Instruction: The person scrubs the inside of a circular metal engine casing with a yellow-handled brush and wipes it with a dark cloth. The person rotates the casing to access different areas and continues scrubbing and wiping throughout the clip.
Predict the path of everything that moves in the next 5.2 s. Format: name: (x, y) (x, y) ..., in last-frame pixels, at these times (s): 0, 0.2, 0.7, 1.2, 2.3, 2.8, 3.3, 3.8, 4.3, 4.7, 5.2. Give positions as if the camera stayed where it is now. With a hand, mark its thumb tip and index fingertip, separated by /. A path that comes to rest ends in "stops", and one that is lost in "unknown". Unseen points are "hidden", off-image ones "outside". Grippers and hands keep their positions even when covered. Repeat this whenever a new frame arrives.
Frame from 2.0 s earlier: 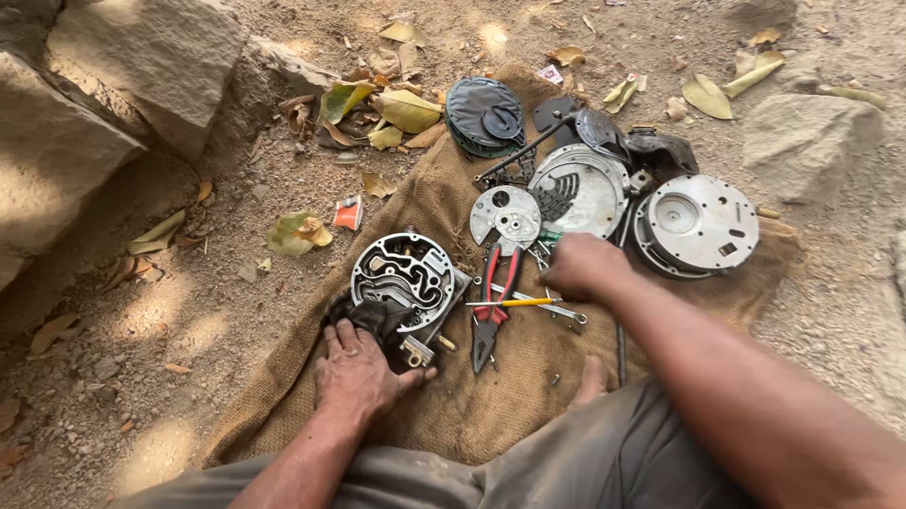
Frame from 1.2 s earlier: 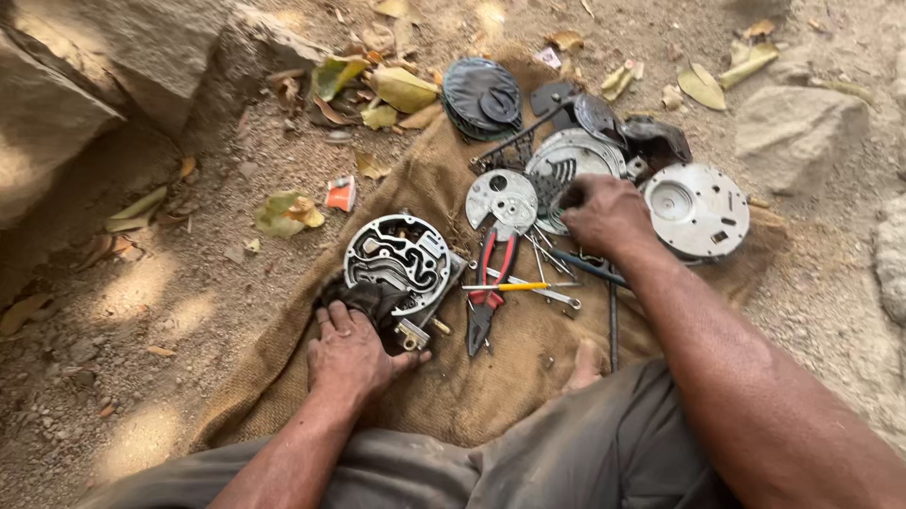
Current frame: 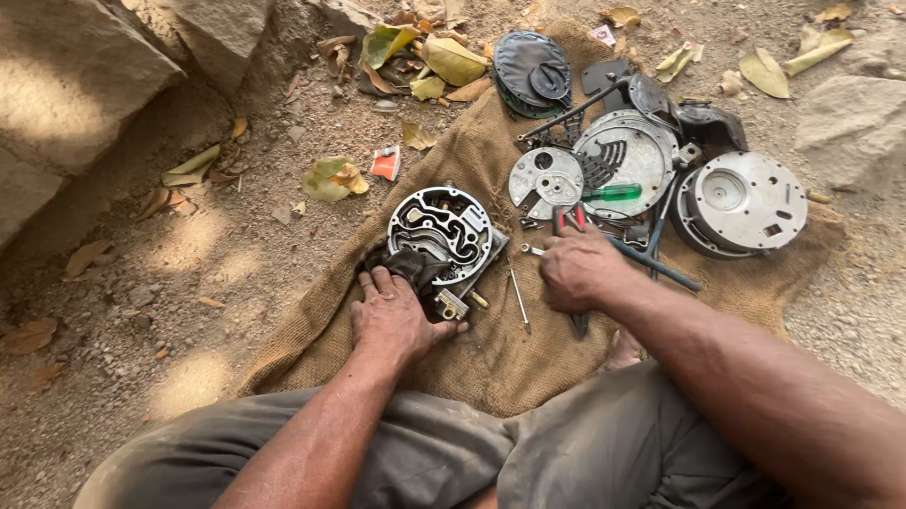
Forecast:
dark cloth: (405, 270) (406, 270) (411, 270) (386, 239) (395, 239) stops
thin metal rod: (518, 296) (518, 296) (513, 255) (501, 252) hidden (476, 253) (454, 262) hidden hidden hidden (465, 234)
left hand: (467, 332)/(388, 274) (467, 332)/(387, 273) (463, 335)/(389, 272) (391, 245)/(384, 270) (419, 258)/(381, 258) (416, 257)/(382, 256) (417, 258)/(381, 255) (416, 256)/(380, 254) (415, 256)/(380, 255) (417, 258)/(381, 255) (420, 258)/(387, 258)
right hand: (553, 284)/(571, 291) (520, 307)/(548, 297) (537, 276)/(523, 266) (485, 256)/(483, 265) (472, 289)/(470, 288) (476, 231)/(476, 239) (453, 257)/(455, 257) (431, 247)/(439, 249) (426, 245)/(442, 246) (431, 242)/(443, 244) (463, 242)/(471, 252)

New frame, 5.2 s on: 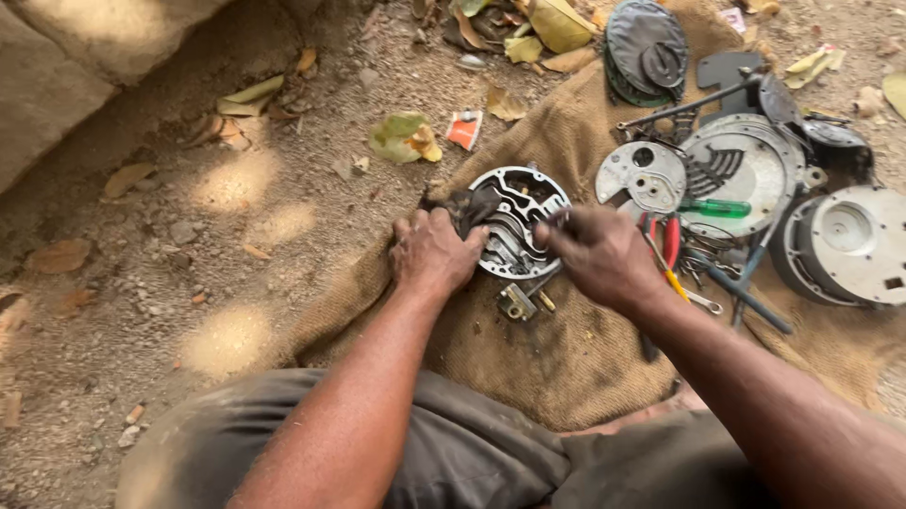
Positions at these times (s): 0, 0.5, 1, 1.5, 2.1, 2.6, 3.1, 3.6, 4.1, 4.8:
thin metal rod: (552, 219) (555, 243) (558, 266) (546, 283) (544, 263) (544, 257) (549, 253) (542, 257) (532, 245) (510, 248)
left hand: (488, 235)/(448, 226) (487, 234)/(446, 225) (487, 234)/(446, 227) (487, 234)/(446, 224) (485, 232)/(444, 223) (485, 229)/(441, 218) (483, 229)/(443, 224) (476, 220)/(443, 223) (454, 221)/(443, 227) (458, 220)/(441, 217)
right hand: (549, 228)/(552, 241) (569, 267)/(566, 260) (575, 273)/(572, 271) (564, 270)/(560, 270) (559, 267)/(550, 262) (561, 260)/(552, 257) (562, 259)/(555, 255) (556, 264)/(550, 257) (546, 242)/(540, 243) (524, 235)/(515, 236)

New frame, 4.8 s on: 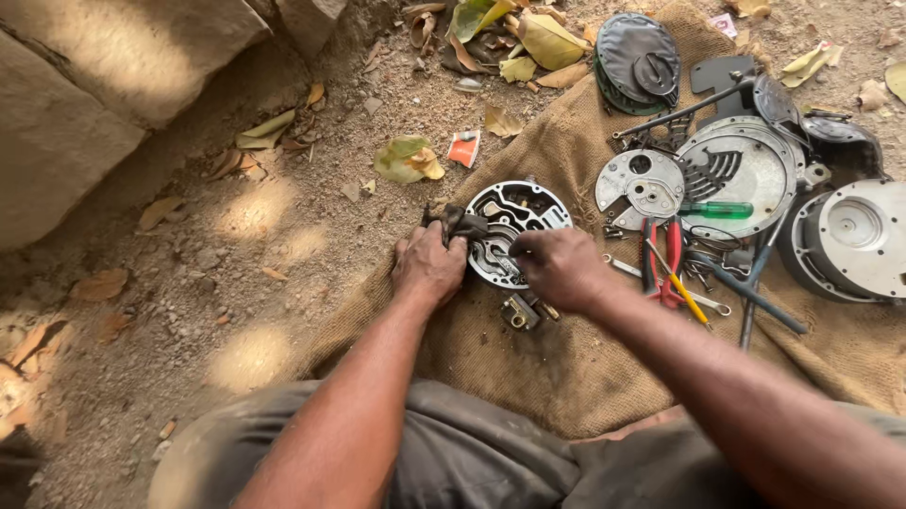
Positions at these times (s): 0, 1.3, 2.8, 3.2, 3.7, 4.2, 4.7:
round metal casing with maze-like channels: (518, 235) (508, 237) (504, 222) (525, 200) (546, 210) (550, 208) (554, 205)
dark cloth: (456, 225) (448, 226) (449, 221) (457, 232) (431, 235) (462, 295) (463, 295)
thin metal rod: (511, 262) (487, 234) (576, 193) (604, 171) (613, 190) (615, 188) (622, 184)
left hand: (461, 239)/(447, 236) (451, 241)/(431, 233) (449, 241)/(451, 235) (449, 220)/(454, 206) (410, 235)/(421, 226) (465, 350)/(460, 291) (462, 351)/(460, 288)
right hand: (523, 249)/(516, 250) (512, 248)/(514, 257) (544, 220)/(565, 194) (575, 223)/(581, 185) (589, 227)/(584, 183) (592, 216)/(585, 176) (598, 214)/(590, 175)

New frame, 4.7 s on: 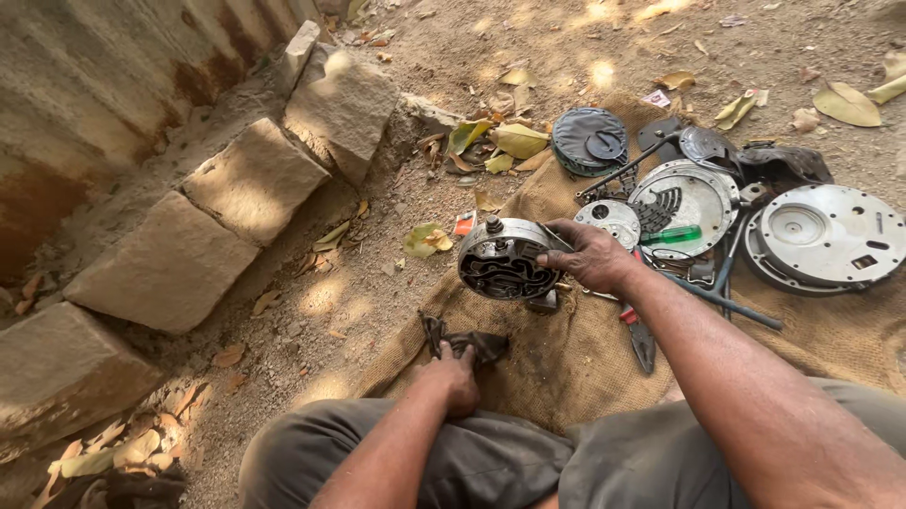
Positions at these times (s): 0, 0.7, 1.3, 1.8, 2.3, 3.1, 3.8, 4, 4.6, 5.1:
round metal casing with maze-like channels: (510, 260) (507, 260) (510, 258) (509, 258) (501, 260) (489, 272) (486, 274) (485, 278) (468, 280) (470, 278)
thin metal rod: (556, 236) (554, 239) (554, 236) (557, 237) (548, 236) (536, 247) (544, 258) (547, 261) (554, 270) (563, 268)
left hand: (466, 389)/(465, 341) (465, 379)/(462, 337) (463, 381)/(469, 339) (455, 350)/(444, 346) (482, 262)/(461, 237) (466, 252)/(463, 246) (466, 259)/(462, 241) (467, 272)/(468, 253) (442, 269)/(446, 269) (441, 269)/(451, 269)
right hand: (539, 260)/(536, 235) (537, 260)/(533, 232) (537, 256)/(535, 228) (540, 257)/(540, 229) (535, 251)/(539, 225) (521, 257)/(522, 243) (512, 261)/(517, 226) (508, 271)/(504, 226) (546, 247)/(559, 221) (546, 248)/(555, 227)

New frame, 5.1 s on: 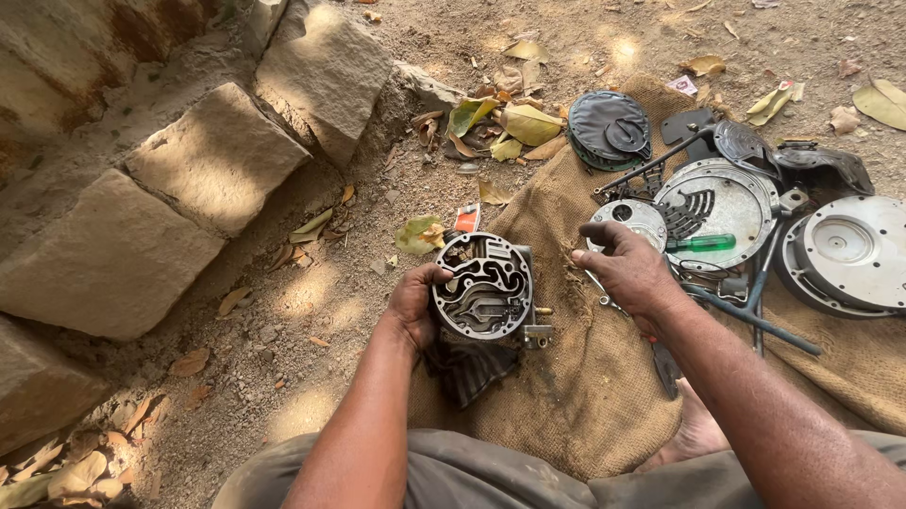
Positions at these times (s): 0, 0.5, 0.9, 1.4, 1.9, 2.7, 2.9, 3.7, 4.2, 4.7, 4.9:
round metal casing with maze-like channels: (483, 286) (485, 294) (483, 294) (486, 292) (482, 283) (505, 294) (492, 294) (496, 280) stops
yellow-handled brush: hidden hidden hidden hidden hidden hidden hidden (692, 332) (661, 312) (636, 238) (542, 292)
red-handled pliers: (657, 339) (657, 339) (657, 339) (657, 339) (644, 341) (645, 293) (632, 290) (608, 298) stops
left hand: (450, 274)/(460, 274) (455, 286)/(465, 258) (451, 287)/(461, 256) (453, 283)/(451, 258) (451, 275)/(442, 254) (477, 298)/(489, 254) (485, 293)/(476, 253) (483, 289)/(471, 245) (477, 299)/(464, 249) (481, 312)/(461, 242) (479, 311)/(459, 241)
right hand: (574, 256)/(582, 230) (620, 278)/(644, 250) (627, 295)/(632, 267) (617, 279)/(634, 266) (639, 320)/(625, 282) (645, 239)/(650, 227) (620, 261)/(620, 257) (689, 294)/(691, 264) (682, 336)/(698, 323) (626, 236)/(629, 231) (533, 288)/(547, 281)

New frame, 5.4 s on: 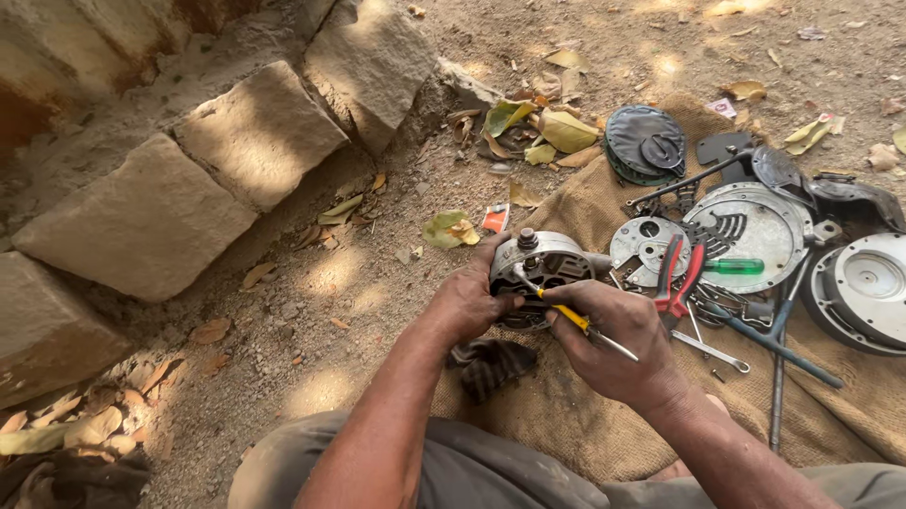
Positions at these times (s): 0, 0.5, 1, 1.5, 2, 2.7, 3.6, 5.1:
yellow-handled brush: (569, 314) (584, 289) (649, 297) (718, 281) (706, 275) (590, 306) (583, 301) (564, 317)
left hand: (521, 305)/(509, 231) (522, 307)/(512, 230) (520, 305)/(509, 232) (524, 303)/(509, 228) (522, 300)/(508, 227) (531, 305)/(521, 233) (533, 303)/(522, 244) (536, 300)/(528, 238)
right hand: (552, 313)/(548, 292) (569, 291)/(565, 287) (636, 261)/(627, 228) (704, 247)/(676, 210) (650, 251)/(623, 248) (552, 289)/(555, 284) (548, 283)/(560, 278) (539, 290)/(545, 281)

